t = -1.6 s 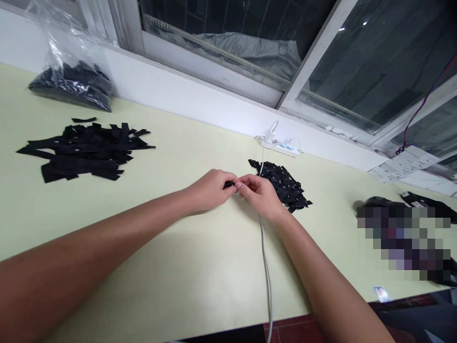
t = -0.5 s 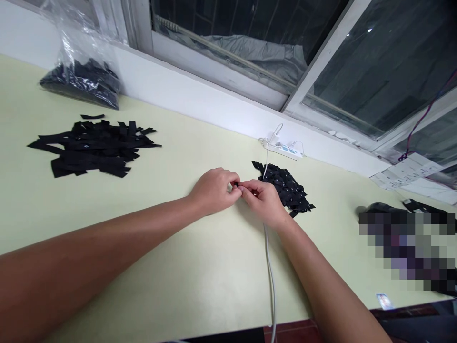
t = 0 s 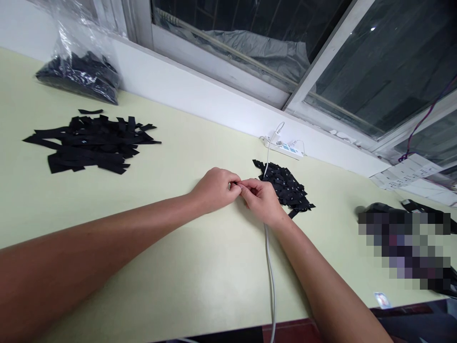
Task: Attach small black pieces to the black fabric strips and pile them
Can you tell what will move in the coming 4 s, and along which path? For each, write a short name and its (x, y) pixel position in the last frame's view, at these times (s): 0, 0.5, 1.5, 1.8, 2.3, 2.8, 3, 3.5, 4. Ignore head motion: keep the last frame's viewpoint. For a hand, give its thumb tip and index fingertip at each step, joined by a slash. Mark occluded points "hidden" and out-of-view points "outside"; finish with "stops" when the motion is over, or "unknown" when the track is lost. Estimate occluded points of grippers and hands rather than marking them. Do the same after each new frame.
black fabric strip: (236, 184) (238, 181) (246, 174) (248, 174) (247, 176) (247, 177) (246, 178) (248, 183) (243, 180)
left hand: (234, 188)/(240, 193) (233, 182)/(240, 186) (234, 176)/(241, 174) (238, 176)/(243, 178) (242, 179)/(246, 181) (243, 183)/(247, 185) (243, 184)/(244, 186) (242, 182)/(243, 184) (240, 182)/(241, 183)
right hand: (239, 187)/(232, 190) (239, 185)/(234, 187) (248, 175)/(250, 180) (249, 175)/(251, 176) (247, 177)/(249, 178) (247, 180)/(250, 179) (246, 182)/(248, 180) (248, 183)/(246, 179) (242, 184)/(240, 183)

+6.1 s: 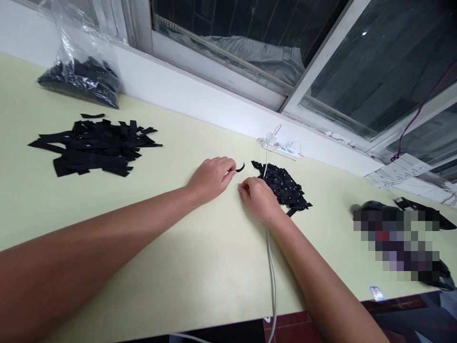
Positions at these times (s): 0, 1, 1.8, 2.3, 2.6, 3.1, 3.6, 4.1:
black fabric strip: (239, 169) (248, 190) (247, 189) (244, 188) (241, 179) (239, 181) (246, 182) (244, 181)
left hand: (233, 171)/(233, 174) (243, 185)/(242, 189) (242, 184)/(240, 187) stops
right hand: (243, 188)/(242, 190) (247, 183)/(247, 181) (245, 184)/(246, 183) (242, 186)/(247, 183) (240, 184)/(248, 179) (238, 184)/(246, 181) (342, 203)/(350, 205) (344, 219)/(355, 218)

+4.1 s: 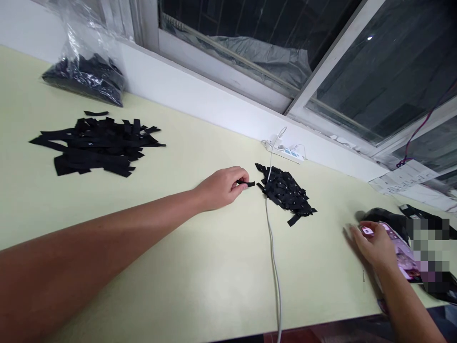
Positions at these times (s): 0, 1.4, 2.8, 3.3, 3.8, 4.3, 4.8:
black fabric strip: (248, 184) (262, 178) hidden hidden hidden hidden hidden
smartphone with lit screen: (396, 250) (396, 250) (396, 250) (391, 245) (389, 242) (378, 249) (378, 249)
left hand: (245, 186)/(245, 188) (248, 180)/(247, 180) (244, 183)/(245, 185) (244, 182)/(244, 184) (244, 182)/(244, 185) (231, 178)/(234, 178) (150, 149)/(156, 142)
right hand: (350, 226)/(361, 226) (273, 181)/(274, 182) (313, 192)/(330, 182) (375, 243)/(403, 233) (370, 238)/(406, 227) (253, 181)/(259, 169) (255, 181)/(258, 178)

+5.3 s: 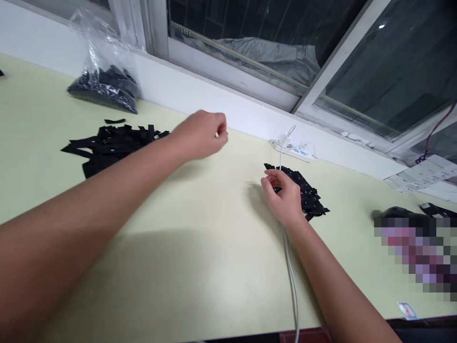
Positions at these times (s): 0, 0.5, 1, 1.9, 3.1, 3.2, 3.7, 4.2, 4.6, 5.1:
left hand: (222, 139)/(221, 139) (256, 181)/(250, 183) (255, 183)/(258, 181) (248, 187)/(250, 187) (245, 186)/(247, 188) (245, 186)/(246, 188) (243, 185)/(246, 188) (243, 183)/(248, 184) (247, 185)/(252, 179) (250, 182)/(250, 179)
right hand: (264, 180)/(264, 174) (252, 187)/(251, 182) (258, 180)/(259, 178) (251, 187)/(250, 180) (249, 191)/(249, 176) (248, 190)/(249, 176) (247, 190)/(250, 174) (249, 187)/(249, 177) (250, 188)/(250, 177) (249, 185)/(250, 181)

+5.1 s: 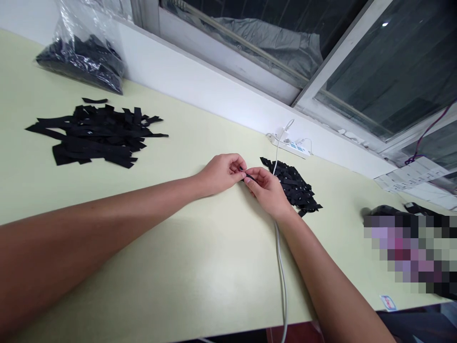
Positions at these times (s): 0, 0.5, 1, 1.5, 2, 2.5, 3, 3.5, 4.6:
left hand: (244, 176)/(245, 173) (243, 174)/(245, 172) (241, 165)/(245, 163) (249, 173)/(250, 174) (246, 174)/(247, 174) (247, 174)/(250, 173) (245, 172)/(245, 174) stops
right hand: (243, 178)/(244, 175) (246, 176)/(246, 175) (252, 173)/(254, 169) (253, 172)/(255, 167) (252, 173)/(253, 167) (253, 173)/(254, 168) (252, 173)/(254, 168) (252, 179)/(253, 171) (251, 178)/(248, 175)

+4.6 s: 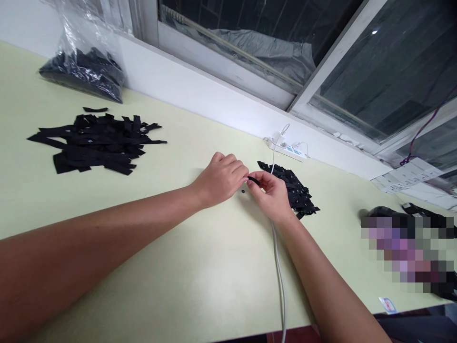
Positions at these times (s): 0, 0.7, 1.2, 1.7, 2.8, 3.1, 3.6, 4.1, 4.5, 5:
black fabric strip: (252, 179) (243, 176) (243, 175) (244, 176) (232, 155) (233, 156) (230, 157) (239, 178) (238, 173) (243, 184)
left hand: (245, 177)/(243, 180) (241, 178)/(242, 179) (241, 177)/(243, 179) (239, 178)/(242, 179) (230, 158)/(229, 159) (232, 160)/(230, 160) (228, 161)/(226, 161) (238, 183)/(235, 183) (240, 180)/(235, 178) (248, 188)/(242, 185)
right hand: (248, 183)/(245, 180) (248, 183)/(247, 184) (248, 183)/(247, 183) (247, 183)/(246, 183) (247, 187)/(244, 186) (245, 190)/(243, 192) (244, 189)/(244, 193) (250, 183)/(245, 177) (245, 174)/(244, 167) (243, 177)/(244, 172)

